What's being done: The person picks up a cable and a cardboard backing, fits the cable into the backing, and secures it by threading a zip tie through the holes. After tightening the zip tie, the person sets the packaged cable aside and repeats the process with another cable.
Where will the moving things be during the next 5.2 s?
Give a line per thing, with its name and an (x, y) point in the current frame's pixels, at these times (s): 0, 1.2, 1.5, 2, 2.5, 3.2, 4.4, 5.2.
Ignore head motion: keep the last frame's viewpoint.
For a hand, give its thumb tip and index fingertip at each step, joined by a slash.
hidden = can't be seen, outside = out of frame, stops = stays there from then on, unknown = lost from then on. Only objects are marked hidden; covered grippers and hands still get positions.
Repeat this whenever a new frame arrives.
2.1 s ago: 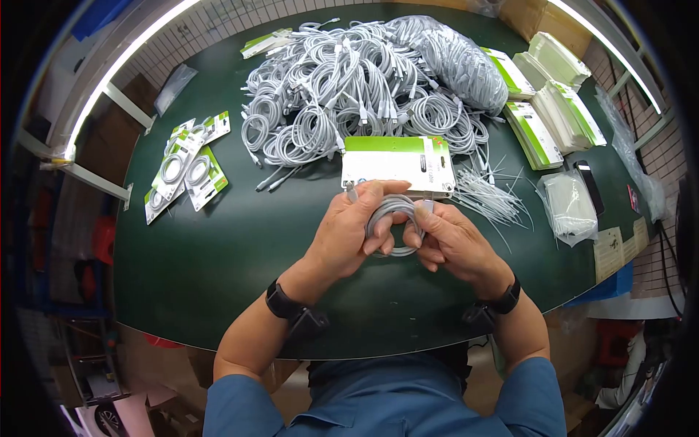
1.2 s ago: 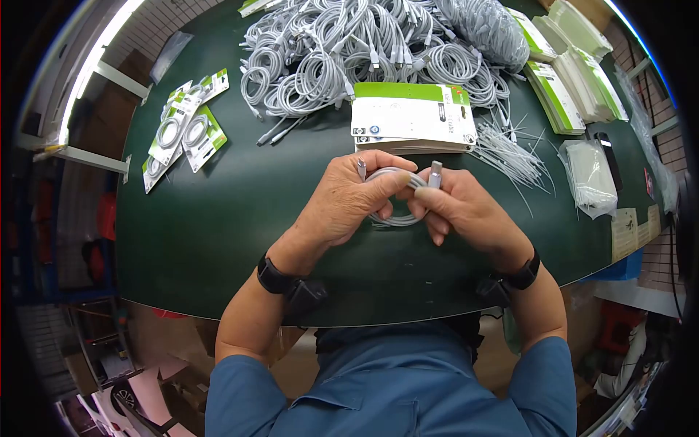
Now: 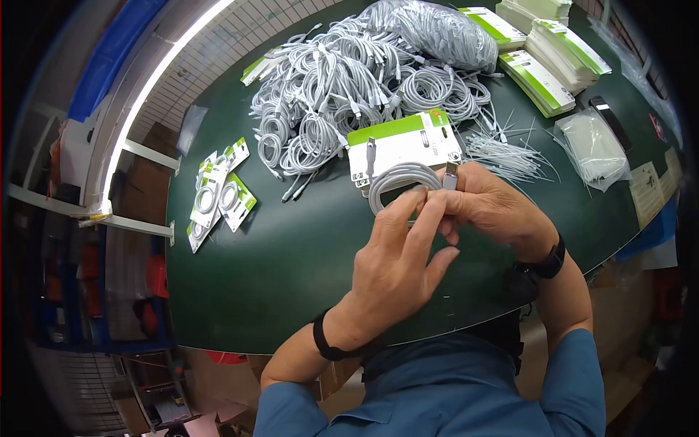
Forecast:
coiled white USB cable: (404, 190) (399, 193) (409, 198) (422, 208) (436, 213) (437, 172) (470, 120) (411, 181)
green and white backing card: (403, 146) (403, 146) (403, 146) (403, 146) (403, 146) (403, 146) (414, 143) (420, 220)
left hand: (448, 249)/(440, 187) (416, 227)/(412, 217) (413, 222)/(412, 211) (420, 230)/(427, 225) (431, 246)/(432, 241) (428, 211)/(433, 200) (398, 168)/(396, 130) (403, 223)/(401, 214)
right hand: (431, 196)/(422, 214) (441, 212)/(429, 139) (431, 212)/(410, 193) (437, 245)/(419, 205) (455, 245)/(433, 209) (452, 203)/(450, 183) (480, 145)/(489, 126) (419, 203)/(420, 189)

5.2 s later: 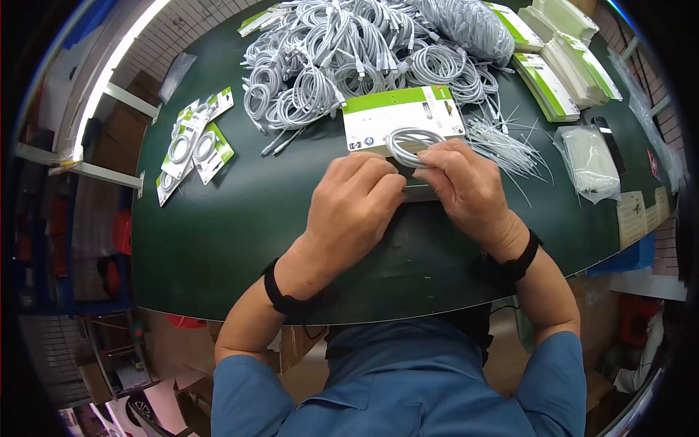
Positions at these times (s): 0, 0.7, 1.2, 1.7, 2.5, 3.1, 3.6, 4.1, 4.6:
coiled white USB cable: (416, 147) (388, 196) (396, 163) (398, 154) (393, 163) (391, 161) (395, 164) (381, 147) (358, 146)
green and white backing card: (415, 192) (376, 227) (398, 171) (394, 166) (391, 176) (386, 166) (389, 169) (380, 152) (369, 152)
left hand: (400, 191)/(401, 181) (369, 233)/(391, 221) (395, 200)/(414, 188) (394, 177)/(403, 165) (386, 158)/(393, 161) (384, 152)/(392, 152) (388, 158)/(392, 156) (371, 147)/(370, 138) (347, 143)/(343, 131)
right hand: (420, 173)/(426, 157) (411, 232)/(402, 220) (423, 205)/(412, 191) (409, 204)/(405, 185) (411, 207)/(408, 189) (410, 197)/(406, 182) (414, 201)/(410, 186) (430, 180)/(427, 154) (501, 168)/(509, 165)

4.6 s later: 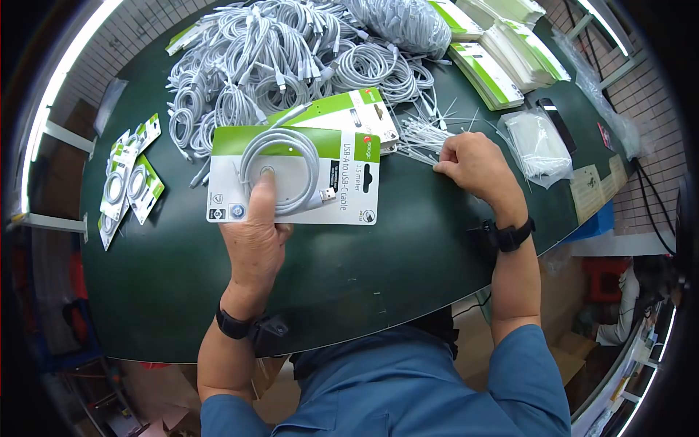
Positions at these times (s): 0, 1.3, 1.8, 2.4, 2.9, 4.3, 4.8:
coiled white USB cable: (280, 172) (409, 296) (454, 319) (459, 332) (459, 330) (425, 281) (304, 112)
green and white backing card: (294, 176) (379, 281) (393, 310) (391, 322) (392, 322) (373, 282) (308, 108)
white zip tie: hidden (421, 143) (392, 176) (400, 288) (397, 279) (380, 228) (328, 191)
left hand: (266, 171)/(262, 157) (353, 294)/(364, 265) (360, 317)/(382, 297) (365, 323)/(390, 312) (368, 322)/(389, 308) (356, 288)/(370, 253) (293, 124)/(281, 107)
right hand: (442, 167)/(450, 162) (417, 151)/(415, 146) (407, 199)/(401, 197) (426, 299)/(420, 278) (413, 290)/(412, 264) (403, 155)/(409, 139) (352, 186)/(333, 179)

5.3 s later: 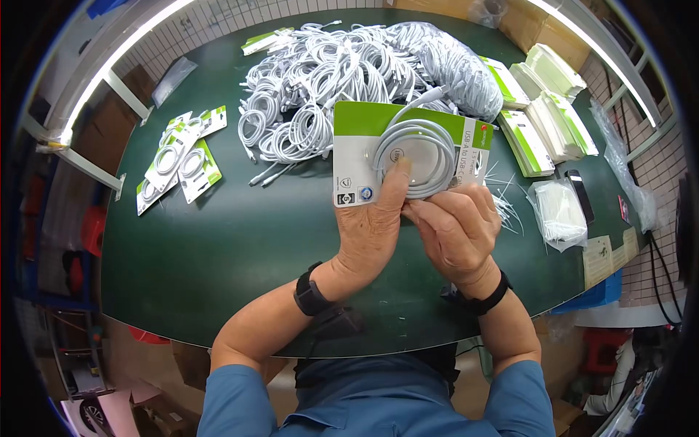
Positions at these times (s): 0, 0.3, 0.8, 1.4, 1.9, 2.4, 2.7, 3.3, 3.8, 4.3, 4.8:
coiled white USB cable: (415, 158) (411, 159) (410, 158) (408, 160) (409, 161) (418, 173) (414, 169) (415, 172) (415, 171) (420, 172) (423, 179)
green and white backing card: (413, 154) (403, 154) (402, 155) (403, 158) (405, 157) (413, 166) (407, 164) (407, 162) (407, 162) (409, 165) (413, 172)
white zip tie: (413, 208) (411, 210) (406, 210) (404, 240) (404, 244) (436, 208) (438, 180) (412, 220) stops
left hand: (407, 178)/(403, 150) (402, 181)/(401, 146) (403, 180)/(403, 152) (401, 170)/(389, 150) (404, 175)/(397, 154) (409, 188)/(411, 160) (408, 178)/(405, 160) (409, 184)/(408, 159) (406, 189)/(412, 164) (407, 198)/(415, 170) (408, 203)/(418, 182)
right hand: (410, 210)/(418, 205) (407, 222)/(417, 216) (401, 240)/(407, 233) (401, 245)/(405, 233) (396, 254)/(400, 242) (422, 207)/(444, 208) (429, 193)/(433, 181) (419, 226)/(415, 219) (415, 218)/(419, 213) (418, 210)/(419, 207) (424, 211)/(421, 202)

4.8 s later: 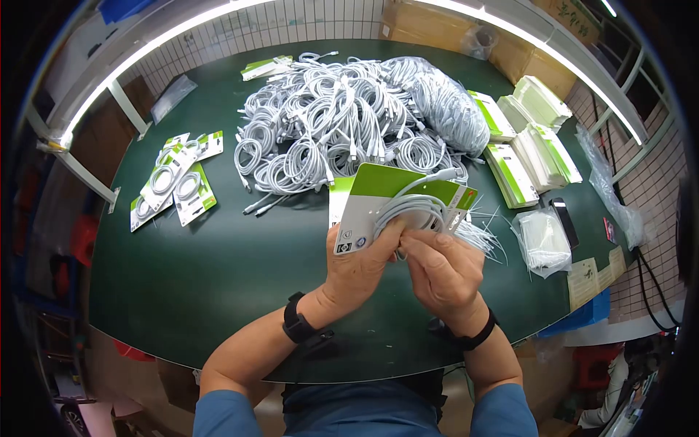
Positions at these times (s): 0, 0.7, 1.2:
coiled white USB cable: (411, 216) (421, 224) (434, 259)
green and white backing card: (402, 210) (423, 215) (435, 245)
white zip tie: (401, 251) (408, 261) (420, 283)
left hand: (396, 238)/(406, 220) (409, 223)/(406, 204) (427, 256)/(422, 236)
right hand: (411, 247)/(409, 239) (471, 208)/(470, 194) (451, 268)/(437, 263)

